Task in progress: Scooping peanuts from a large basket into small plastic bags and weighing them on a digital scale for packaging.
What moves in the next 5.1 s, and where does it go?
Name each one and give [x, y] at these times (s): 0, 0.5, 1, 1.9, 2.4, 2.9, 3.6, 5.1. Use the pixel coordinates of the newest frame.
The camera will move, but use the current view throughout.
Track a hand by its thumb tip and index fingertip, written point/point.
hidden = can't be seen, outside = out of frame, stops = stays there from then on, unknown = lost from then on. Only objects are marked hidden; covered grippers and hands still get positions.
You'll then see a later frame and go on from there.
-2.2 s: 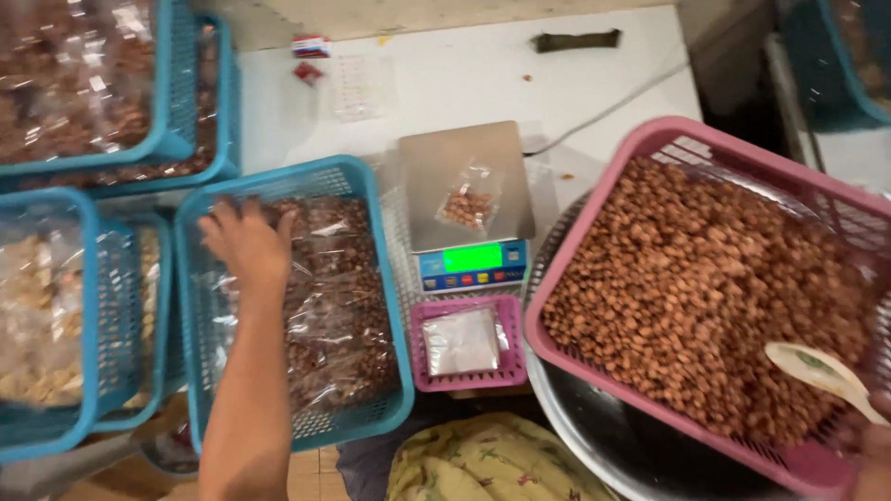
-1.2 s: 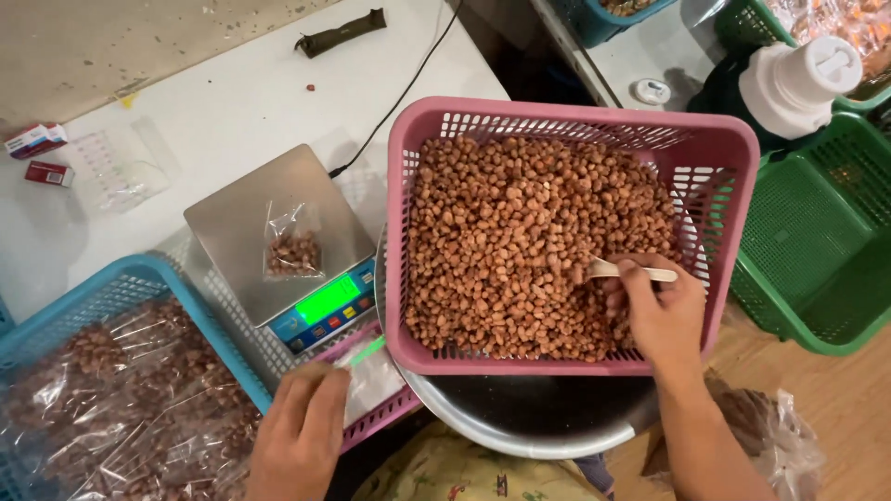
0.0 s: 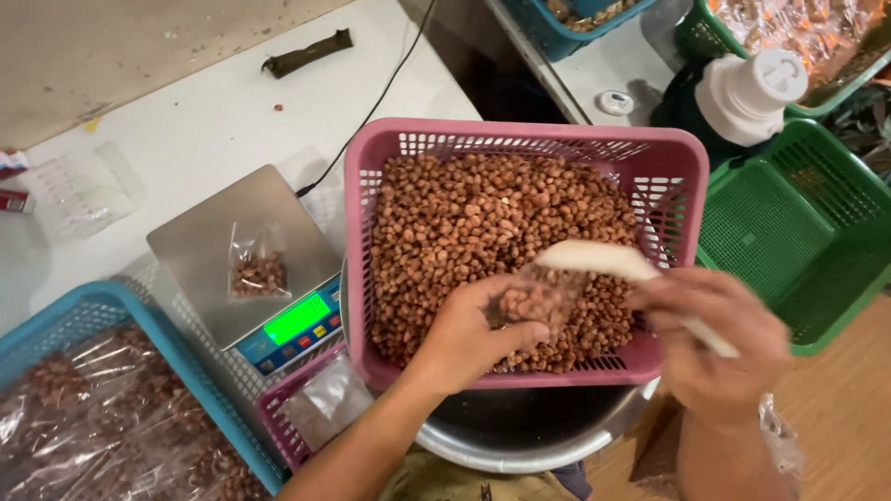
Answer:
cream plastic spoon: [629, 267] [583, 282] [619, 281] [613, 268] [621, 248] [604, 268] [614, 298] [595, 271]
small clear peanut bag: [258, 267] [258, 267] [258, 267] [221, 238] [142, 302] [67, 362] hidden hidden
small clear peanut bag: [535, 301] [449, 334] [505, 334] [254, 267] stops
small clear peanut bag: hidden hidden hidden hidden hidden hidden [347, 390] [536, 303]
left hand: [545, 339]/[544, 298] [463, 363]/[457, 319] [513, 366]/[513, 300] [252, 217]/[240, 251] [19, 345]/[37, 342] [83, 349]/[38, 366] [336, 409]/[329, 416] [524, 308]/[525, 275]
right hand: [663, 302]/[655, 290] [610, 283]/[598, 278] [650, 281]/[637, 273] [652, 284]/[645, 271] [655, 260]/[659, 249] [638, 280]/[637, 267] [634, 296]/[637, 290] [614, 273]/[599, 267]

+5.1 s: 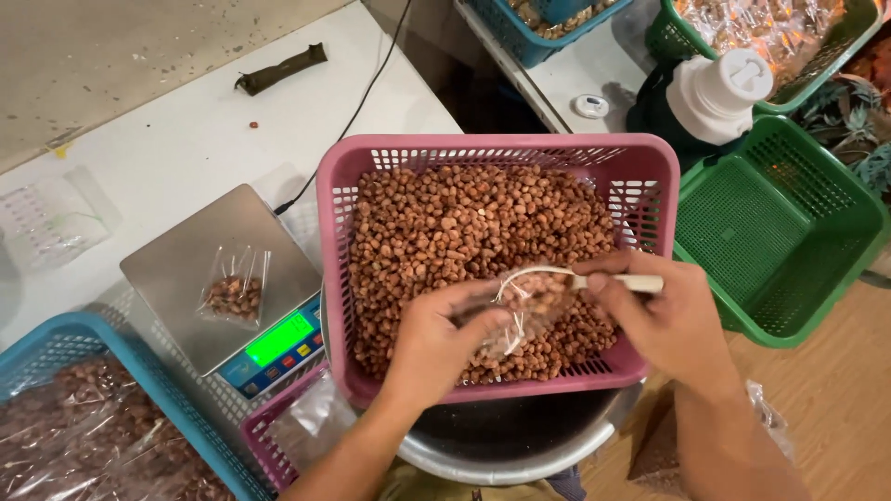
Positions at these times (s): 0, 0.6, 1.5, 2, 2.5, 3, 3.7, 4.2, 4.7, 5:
cream plastic spoon: [574, 281] [586, 274] [585, 271] [575, 278] [592, 284] [577, 301] [568, 278] [581, 289] [627, 260] [561, 292]
small clear peanut bag: [234, 289] [234, 289] [45, 315] [83, 383] hidden hidden hidden hidden hidden hidden
small clear peanut bag: [518, 315] [426, 324] [215, 291] stops
small clear peanut bag: hidden hidden hidden hidden hidden [320, 416] [425, 361] [504, 320] [493, 296] [438, 308]
left hand: [505, 320]/[506, 287] [432, 340]/[439, 302] [46, 306]/[30, 290] [88, 375]/[65, 387] [247, 394]/[240, 393] [316, 442]/[298, 454] [404, 350]/[412, 335] [495, 314]/[492, 299] [505, 339]/[499, 298] [458, 340]/[449, 291]
right hand: [592, 282]/[578, 277] [621, 281]/[616, 271] [614, 273]/[613, 264] [602, 280]/[602, 269] [623, 289]/[613, 277] [604, 298]/[599, 295] [595, 270]/[584, 273] [606, 279]/[594, 274] [650, 286]/[644, 278] [583, 291]/[575, 288]

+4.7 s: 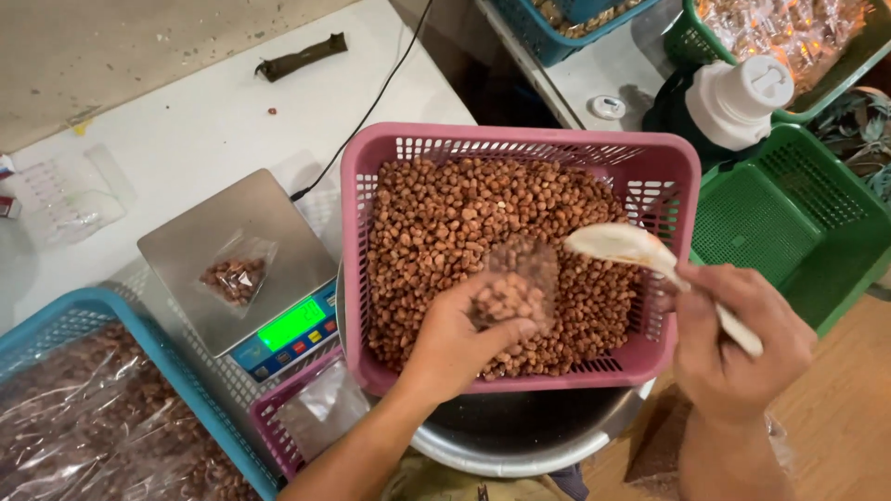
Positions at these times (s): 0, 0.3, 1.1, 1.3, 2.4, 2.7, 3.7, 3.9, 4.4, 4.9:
cream plastic spoon: [654, 257] [580, 289] [602, 263] [609, 257] [615, 275] [578, 280] [566, 311] [565, 313] [593, 296] [597, 291]
small clear peanut bag: [237, 273] [237, 273] [237, 273] [237, 273] [167, 236] [380, 286] [530, 343] [528, 347] [509, 358] [248, 263]
small clear peanut bag: [515, 289] [462, 298] [501, 324] [503, 324] [243, 268] [243, 268] [243, 268] [243, 268] [243, 268] hidden
left hand: [528, 332]/[522, 291] [482, 330]/[474, 282] [512, 358]/[499, 285] [509, 355]/[506, 297] [192, 230]/[181, 210] [393, 314]/[336, 231] [530, 334]/[544, 290] [532, 333]/[547, 301] [501, 320]/[519, 312] [238, 222]/[229, 245]
right hand: [678, 283]/[671, 275] [603, 289]/[594, 286] [638, 274]/[622, 270] [641, 284]/[634, 279] [649, 282]/[642, 269] [600, 317]/[579, 294] [584, 351]/[549, 327] [585, 350]/[551, 327] [609, 334]/[606, 288] [609, 310]/[612, 285]

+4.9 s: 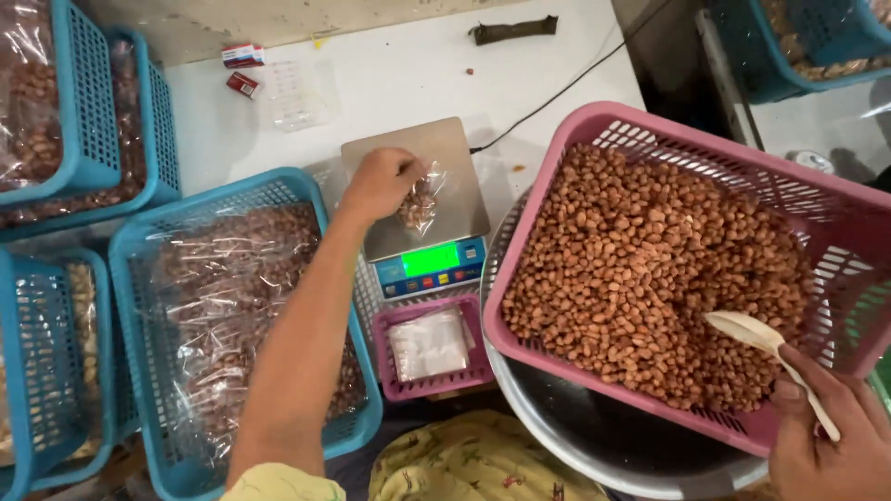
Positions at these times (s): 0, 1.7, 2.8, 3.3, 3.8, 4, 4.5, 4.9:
cream plastic spoon: [770, 345] [795, 331] [709, 340] [752, 345] [765, 326] [757, 311] [834, 320] [752, 329]
small clear peanut bag: hidden hidden [438, 336] [633, 335] [682, 332] [681, 316] [651, 308] [599, 311]
left hand: [428, 160]/[412, 178] [279, 296]/[266, 289] [427, 348]/[418, 325] [612, 307]/[611, 316] [661, 321]/[665, 313] [686, 348]/[699, 299] [672, 343]/[671, 297] [616, 313]/[618, 287]
right hand: [782, 369]/[790, 346] [835, 359]/[815, 345] [724, 321]/[710, 343] [794, 346]/[772, 354] [800, 333]/[774, 328] [779, 346]/[772, 329] outside [787, 354]/[788, 342]

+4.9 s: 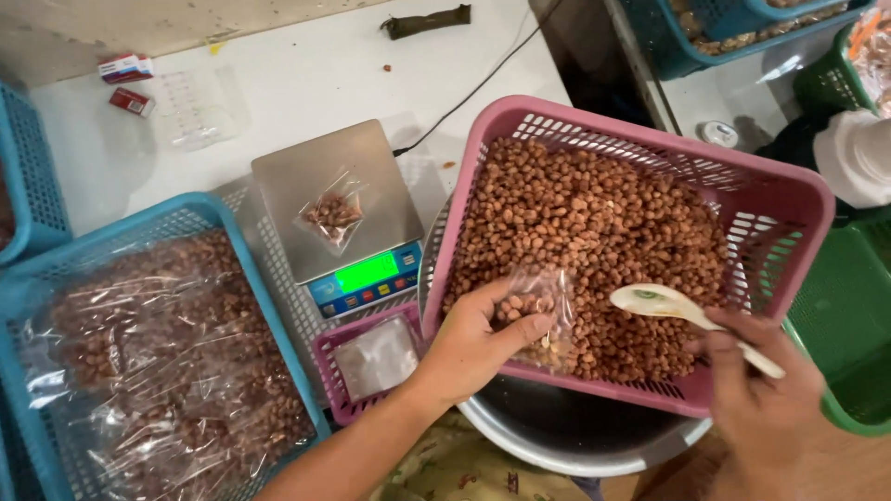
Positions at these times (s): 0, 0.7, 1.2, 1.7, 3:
cream plastic spoon: [682, 309] [679, 356] [686, 381] [701, 392] [722, 335]
small clear peanut bag: [537, 315] [647, 366] [645, 364] [642, 361] [431, 285]
left hand: [552, 317]/[554, 287] [647, 343]/[655, 366] [654, 343]/[673, 332] [631, 328]/[647, 350] [437, 281]/[446, 275]
right hand: [715, 330]/[715, 318] [679, 384]/[666, 350] [673, 384]/[657, 357] [674, 378]/[664, 334] [752, 359]/[748, 339]

